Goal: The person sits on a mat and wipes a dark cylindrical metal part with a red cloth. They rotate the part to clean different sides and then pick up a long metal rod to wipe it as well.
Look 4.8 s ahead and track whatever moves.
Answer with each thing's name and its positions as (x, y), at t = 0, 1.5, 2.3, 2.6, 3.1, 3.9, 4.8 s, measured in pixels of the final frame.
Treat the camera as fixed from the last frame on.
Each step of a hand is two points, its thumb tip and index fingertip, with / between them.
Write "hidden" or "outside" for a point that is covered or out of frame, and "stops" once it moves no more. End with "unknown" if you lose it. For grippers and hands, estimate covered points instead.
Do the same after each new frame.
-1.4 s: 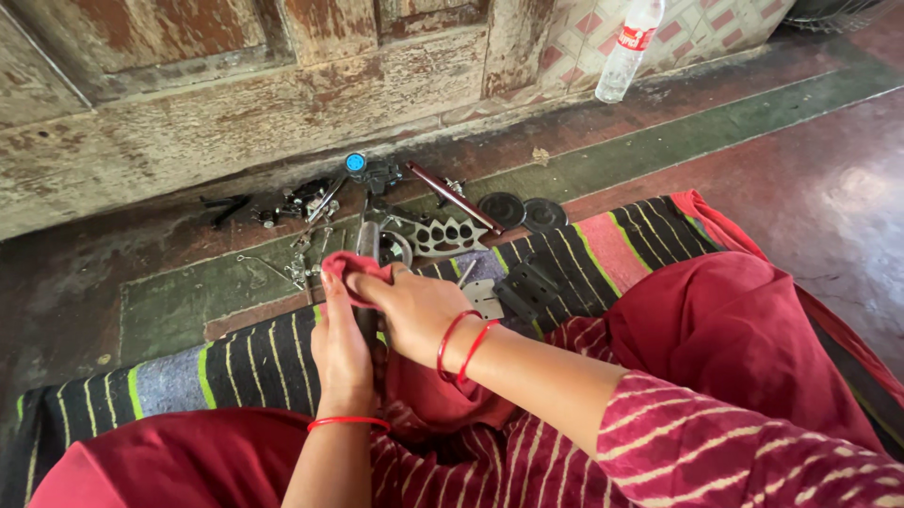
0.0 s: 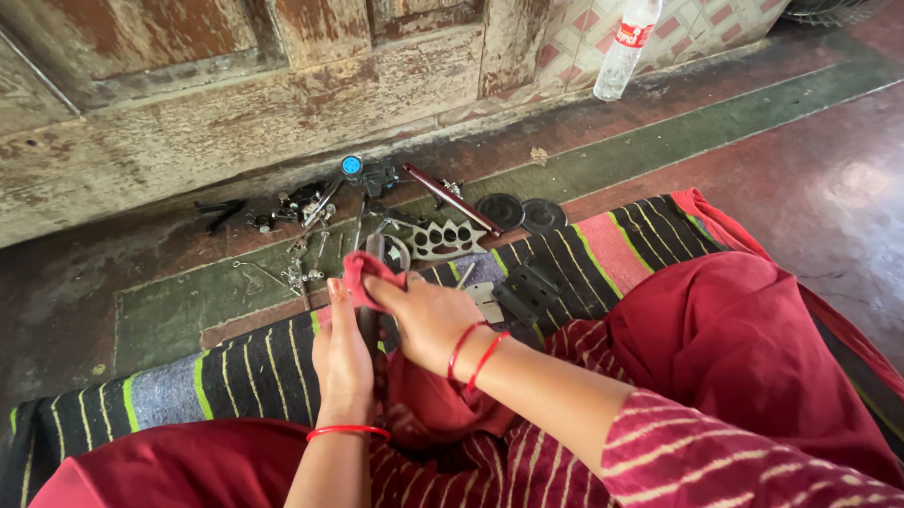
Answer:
red cloth: (435, 395) (446, 378) (438, 400) (452, 368) (452, 366) (442, 388) (446, 365)
dark cylindrical metal part: (370, 313) (382, 313) (363, 312) (382, 324) (385, 315) (374, 303) (379, 295)
left hand: (332, 280)/(374, 290) (348, 280)/(376, 294) (337, 278)/(359, 291) (383, 291)/(391, 315) (392, 321)/(398, 295) (345, 287)/(372, 294) (374, 311)/(387, 295)
right hand: (402, 319)/(368, 283) (405, 294)/(369, 264) (394, 338)/(356, 302) (398, 308)/(381, 263) (415, 281)/(388, 246) (409, 310)/(371, 270) (419, 277)/(386, 234)

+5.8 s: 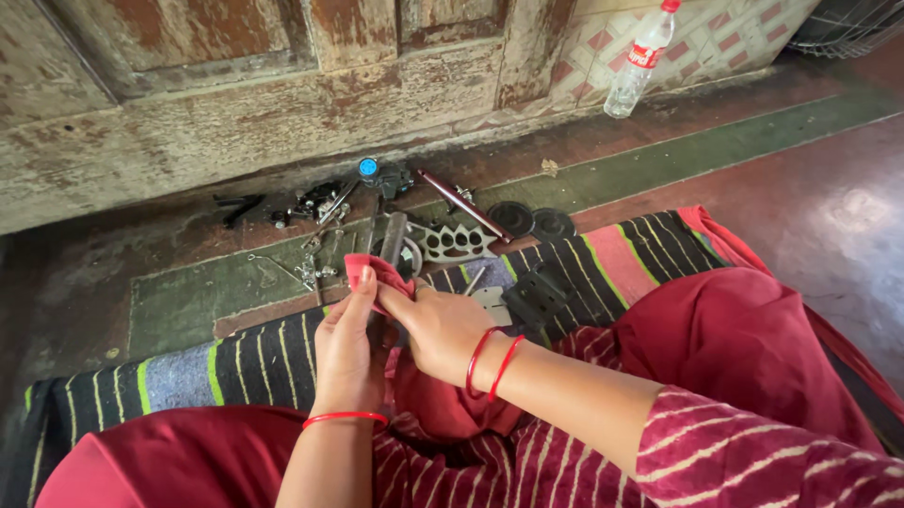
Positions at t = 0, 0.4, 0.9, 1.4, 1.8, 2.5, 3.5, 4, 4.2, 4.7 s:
red cloth: (445, 398) (448, 368) (452, 374) (452, 381) (445, 385) (440, 393) (433, 382) (432, 384) (430, 376) (417, 381)
dark cylindrical metal part: (384, 286) (384, 291) (388, 294) (389, 306) (372, 307) (362, 299) (367, 272) (357, 272) (368, 270) (366, 268)
left hand: (365, 277)/(382, 293) (368, 276)/(387, 297) (379, 280)/(396, 291) (383, 273)/(396, 284) (344, 268)/(382, 284) (320, 274)/(365, 297) (334, 263)/(349, 257) (336, 255)/(345, 270) (337, 250)/(334, 278) (332, 246)/(333, 259)
right hand: (413, 327)/(376, 287) (419, 277)/(390, 232) (428, 293)/(400, 253) (420, 310)/(405, 270) (411, 311)/(386, 282) (392, 317)/(380, 278) (404, 303)/(403, 261) (383, 299)/(377, 262) (398, 298)/(400, 263) (368, 299)/(362, 254)

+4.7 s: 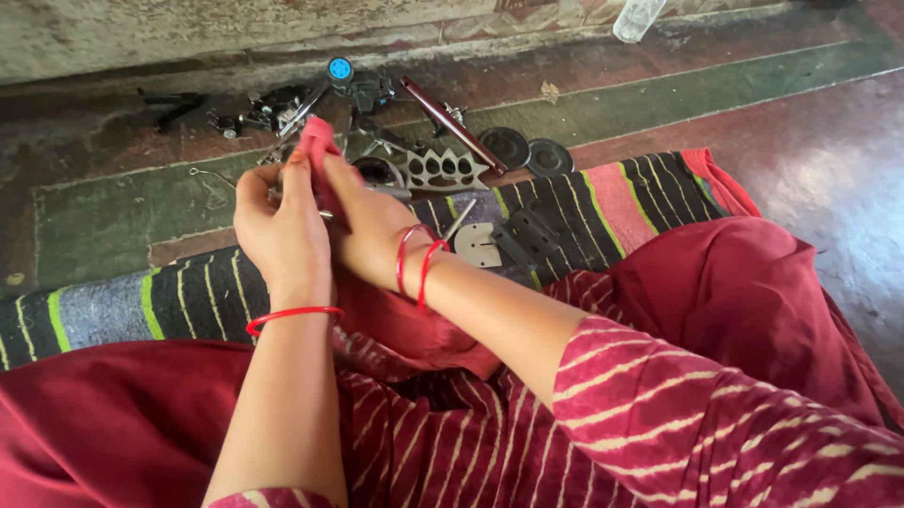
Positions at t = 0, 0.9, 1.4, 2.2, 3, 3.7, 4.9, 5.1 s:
red cloth: (395, 322) (405, 317) (406, 319) (402, 324) (414, 306) (416, 300) (422, 304) (423, 308)
dark cylindrical metal part: (338, 188) (332, 184) (321, 171) (325, 175) (363, 180) (372, 173) (368, 183) (362, 177)
left hand: (295, 157)/(296, 175) (302, 161)/(293, 194) (286, 161)/(303, 156) (303, 146)/(307, 155) (328, 151)/(311, 177) (344, 144)/(329, 164) (332, 153)/(319, 156) (325, 152)/(329, 150)
right hand: (339, 227)/(333, 173) (364, 225)/(360, 175) (341, 214)/(351, 170) (358, 224)/(349, 167) (393, 222)/(407, 181) (402, 212)/(416, 177) (399, 222)/(402, 192) (387, 216)/(391, 188)

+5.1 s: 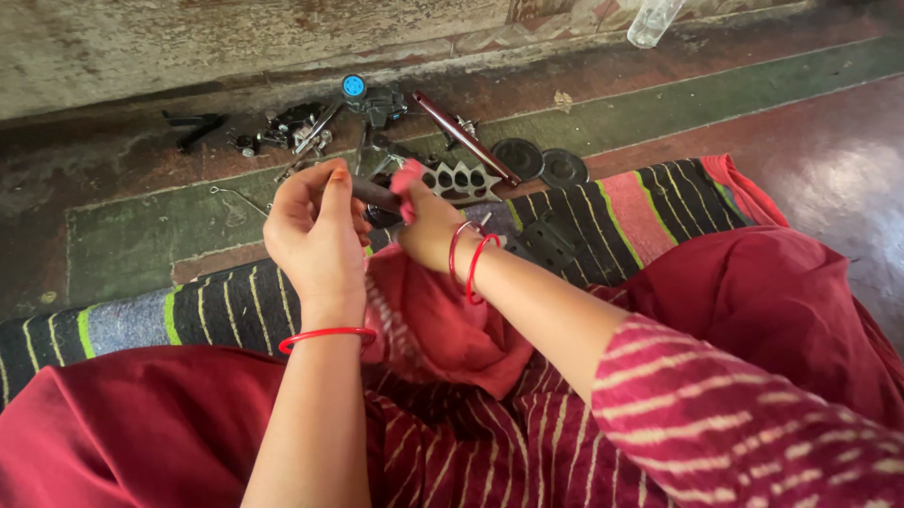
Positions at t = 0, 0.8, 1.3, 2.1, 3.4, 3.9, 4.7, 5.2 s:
dark cylindrical metal part: (376, 195) (354, 192) (365, 195) (360, 192) (368, 191) (332, 189) (377, 203) (359, 196)
left hand: (339, 172)/(343, 169) (332, 155)/(337, 166) (348, 161)/(328, 195) (344, 167)/(340, 182) (346, 175)/(340, 170) (348, 159)/(321, 184) (347, 163)/(334, 195) (342, 176)/(322, 184)
right hand: (402, 230)/(405, 201) (374, 232)/(371, 174) (385, 228)/(385, 174) (381, 227)/(379, 168) (392, 230)/(391, 180) (377, 232)/(365, 179) (399, 234)/(409, 205) (385, 236)/(380, 183)

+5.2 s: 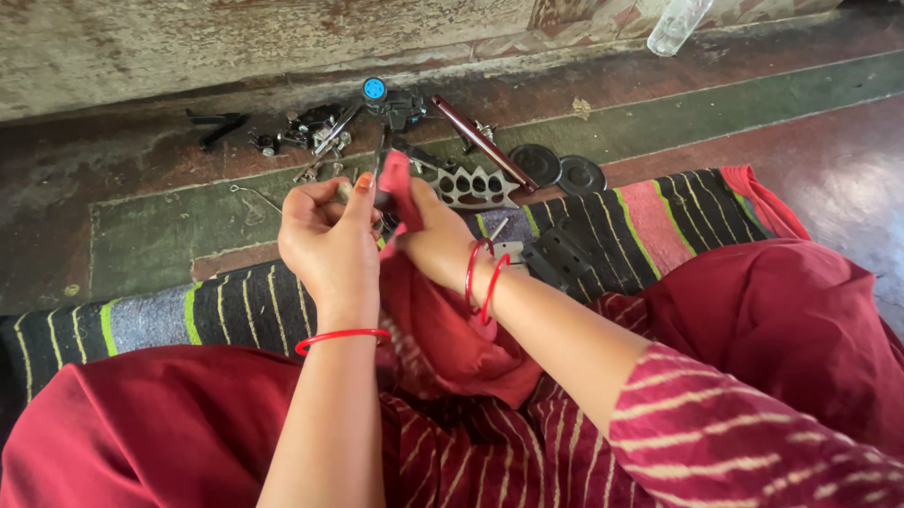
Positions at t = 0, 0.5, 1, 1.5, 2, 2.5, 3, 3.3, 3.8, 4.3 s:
dark cylindrical metal part: (381, 199) (372, 191) (405, 205) (398, 206) (390, 207) (373, 195) (392, 201) (390, 202) (387, 204) (396, 204)
left hand: (366, 179)/(346, 186) (348, 175)/(354, 167) (377, 169)/(361, 199) (355, 170)/(356, 172) (367, 168)/(348, 201) (354, 170)/(350, 181) (355, 174)/(354, 176) (357, 174)/(351, 185) (359, 174)/(353, 178) (369, 169)/(359, 190)
right hand: (404, 239)/(400, 187) (390, 230)/(373, 184) (421, 239)/(423, 206) (424, 236)/(431, 207) (406, 237)/(404, 195) (387, 224)/(379, 178) (422, 239)/(435, 204) (382, 234)/(367, 178) (415, 237)/(415, 196) (424, 238)/(428, 200)

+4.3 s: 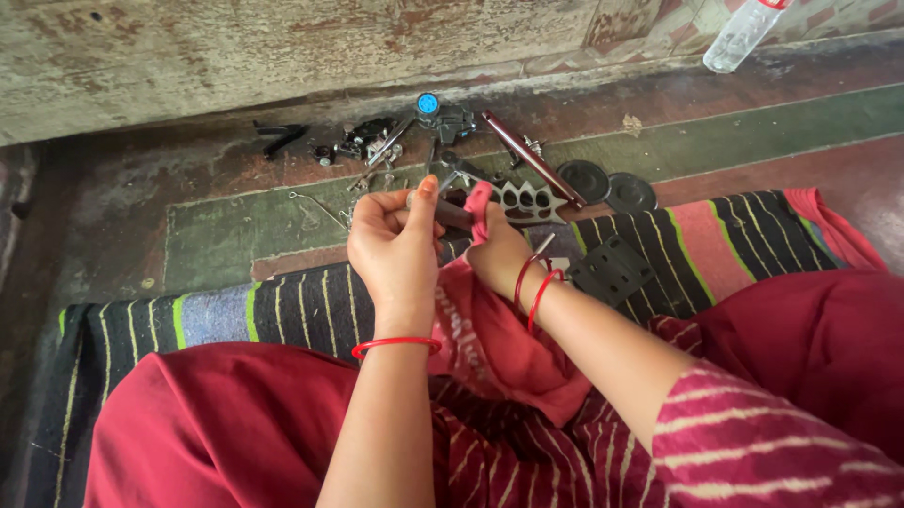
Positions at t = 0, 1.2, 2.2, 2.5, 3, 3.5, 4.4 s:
red cloth: (497, 341) (495, 347) (498, 342) (499, 343) (502, 339) (500, 343) (518, 340)
dark cylindrical metal part: (452, 214) (436, 211) (451, 219) (437, 209) (451, 217) (442, 213) (472, 264)
left hand: (429, 180)/(417, 200) (425, 179)/(404, 199) (433, 181)/(411, 208) (410, 186)/(413, 186) (432, 179)/(407, 203) (412, 181)/(410, 192) (409, 210)/(396, 224)
right hand: (471, 248)/(476, 210) (441, 243)/(441, 198) (470, 250)/(480, 212) (454, 247)/(465, 199) (473, 247)/(483, 220) (467, 249)/(474, 211) (506, 240)/(500, 217)

